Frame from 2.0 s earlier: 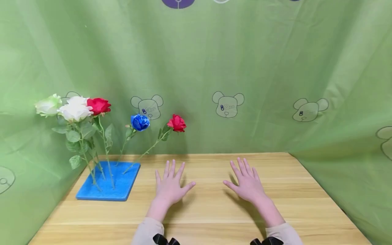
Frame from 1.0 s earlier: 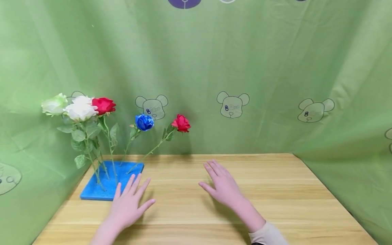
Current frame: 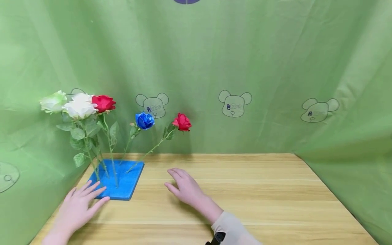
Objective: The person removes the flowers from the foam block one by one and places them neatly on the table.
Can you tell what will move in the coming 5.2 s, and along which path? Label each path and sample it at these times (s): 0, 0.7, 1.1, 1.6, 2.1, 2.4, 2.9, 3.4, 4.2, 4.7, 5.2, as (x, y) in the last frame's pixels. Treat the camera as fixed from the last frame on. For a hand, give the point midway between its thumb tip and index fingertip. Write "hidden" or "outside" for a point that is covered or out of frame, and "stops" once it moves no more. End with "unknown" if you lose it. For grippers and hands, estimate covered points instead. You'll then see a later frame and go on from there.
red rose with stem: (167, 137) (167, 137) (167, 137) (167, 137) (165, 138) (165, 138) (165, 139) (166, 140) (175, 138) (179, 141) (184, 147)
left hand: (120, 192) (111, 194) (112, 195) unknown
right hand: (177, 175) (159, 175) (153, 173) (147, 168) (147, 163) (146, 162) (146, 162) (146, 162) (153, 162) (155, 167) (159, 176)

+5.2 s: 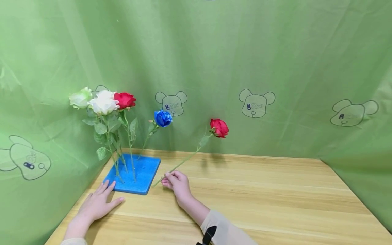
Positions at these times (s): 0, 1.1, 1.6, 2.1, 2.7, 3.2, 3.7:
red rose with stem: (201, 146) (226, 154) (240, 160) (258, 164) (275, 170) (294, 171) (323, 171)
right hand: (175, 174) (207, 188) (227, 195) (246, 201) (269, 208) (297, 212) (331, 212)

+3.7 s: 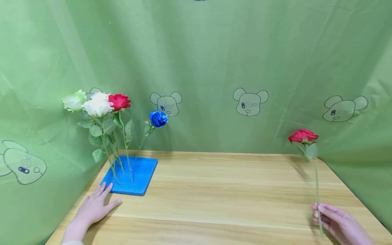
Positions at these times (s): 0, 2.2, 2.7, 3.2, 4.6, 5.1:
red rose with stem: (316, 167) hidden (328, 178) stops

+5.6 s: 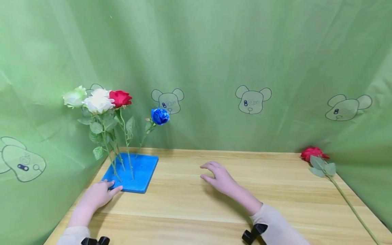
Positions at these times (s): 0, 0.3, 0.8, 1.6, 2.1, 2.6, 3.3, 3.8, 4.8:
right hand: (210, 170) (197, 172) (176, 178) (154, 177) (147, 173) (143, 172) stops

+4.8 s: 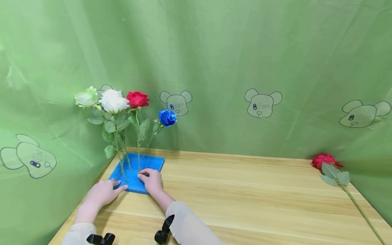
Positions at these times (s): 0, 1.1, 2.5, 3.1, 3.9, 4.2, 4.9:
red rose with stem: (138, 127) (141, 126) (163, 129) (172, 134) (183, 139) (187, 139) (201, 139)
right hand: (149, 173) (149, 172) (154, 173) (158, 180) (167, 187) (171, 189) (188, 191)

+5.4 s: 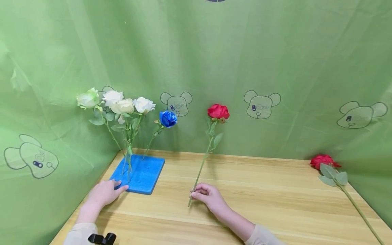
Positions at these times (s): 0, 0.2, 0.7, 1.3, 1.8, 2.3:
red rose with stem: (211, 140) (216, 141) (229, 146) (248, 155) (267, 159) (281, 161)
right hand: (201, 192) (206, 193) (222, 198) (243, 207) (262, 211) (281, 213)

